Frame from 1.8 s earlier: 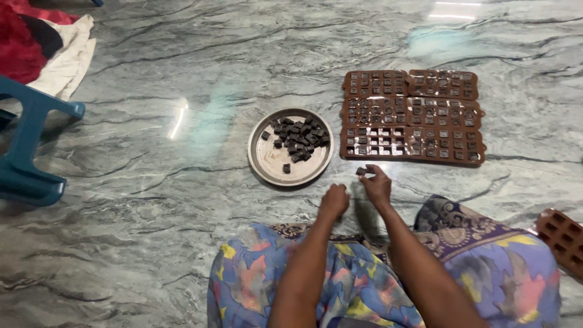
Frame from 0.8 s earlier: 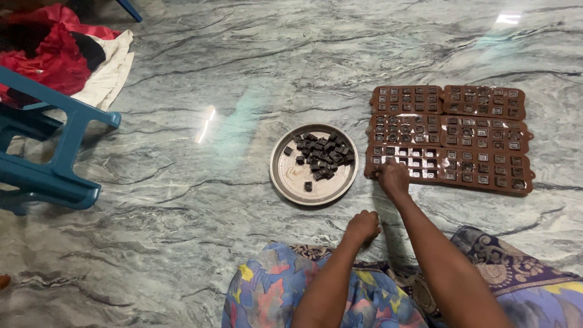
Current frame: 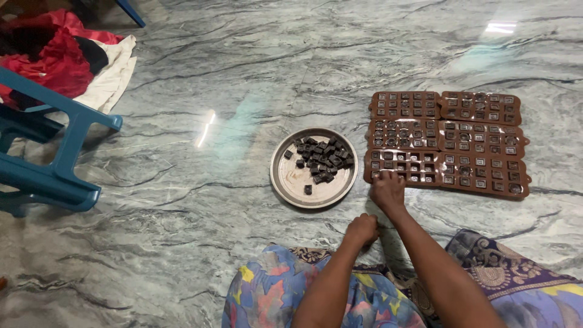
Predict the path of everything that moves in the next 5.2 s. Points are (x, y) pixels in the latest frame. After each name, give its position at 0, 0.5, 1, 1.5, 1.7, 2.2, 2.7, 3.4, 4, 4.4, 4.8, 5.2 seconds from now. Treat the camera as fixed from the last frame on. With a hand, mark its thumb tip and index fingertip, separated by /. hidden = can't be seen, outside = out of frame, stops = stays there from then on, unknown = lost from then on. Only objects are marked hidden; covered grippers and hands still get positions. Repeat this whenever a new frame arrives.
dark square chocolate piece: (308, 190) (308, 190) (308, 190) (308, 190) (308, 190) (308, 190) (326, 188) (352, 187) (366, 203) (369, 203) (372, 200) (412, 154)
left hand: (375, 232)/(374, 223) (375, 232)/(374, 223) (379, 231)/(374, 222) (375, 230)/(374, 223) (374, 231)/(373, 225) (328, 186)/(329, 180) (316, 189)/(312, 184) (351, 189)/(348, 181) (357, 195)/(362, 198) (365, 198)/(366, 199) (366, 195)/(368, 198) (377, 230)/(362, 200)
right hand: (376, 182)/(377, 179) (378, 185)/(377, 178) (371, 176)/(374, 176) (374, 184)/(373, 177) (378, 194)/(375, 174) (380, 219)/(373, 203) (371, 229)/(366, 225) (367, 215)/(366, 211) (365, 210)/(366, 196) (366, 208)/(369, 196) (369, 205)/(370, 192) (408, 162)/(413, 151)

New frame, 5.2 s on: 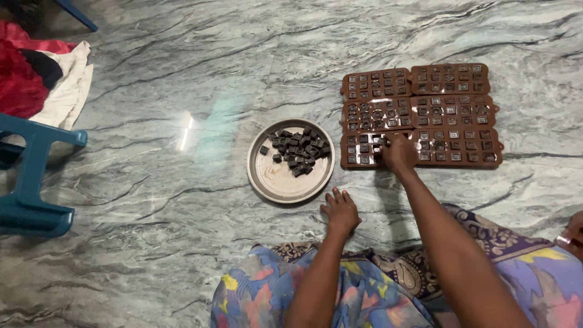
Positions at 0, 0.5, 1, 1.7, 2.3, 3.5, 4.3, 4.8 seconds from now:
dark square chocolate piece: (296, 172) (296, 172) (296, 172) (296, 172) (296, 172) hidden (305, 175) (325, 178)
left hand: (360, 219)/(342, 191) (360, 221)/(341, 192) (359, 221)/(341, 192) (360, 220)/(341, 191) (361, 220)/(342, 190) (305, 178)/(295, 165) (308, 178)/(301, 173) (324, 178)/(320, 170)
right hand: (382, 149)/(386, 136) (380, 145)/(377, 133) (380, 142)/(376, 141) (373, 153)/(377, 144) (375, 155)/(375, 142) (366, 215)/(367, 211) (363, 211)/(362, 207) (361, 210)/(361, 206)

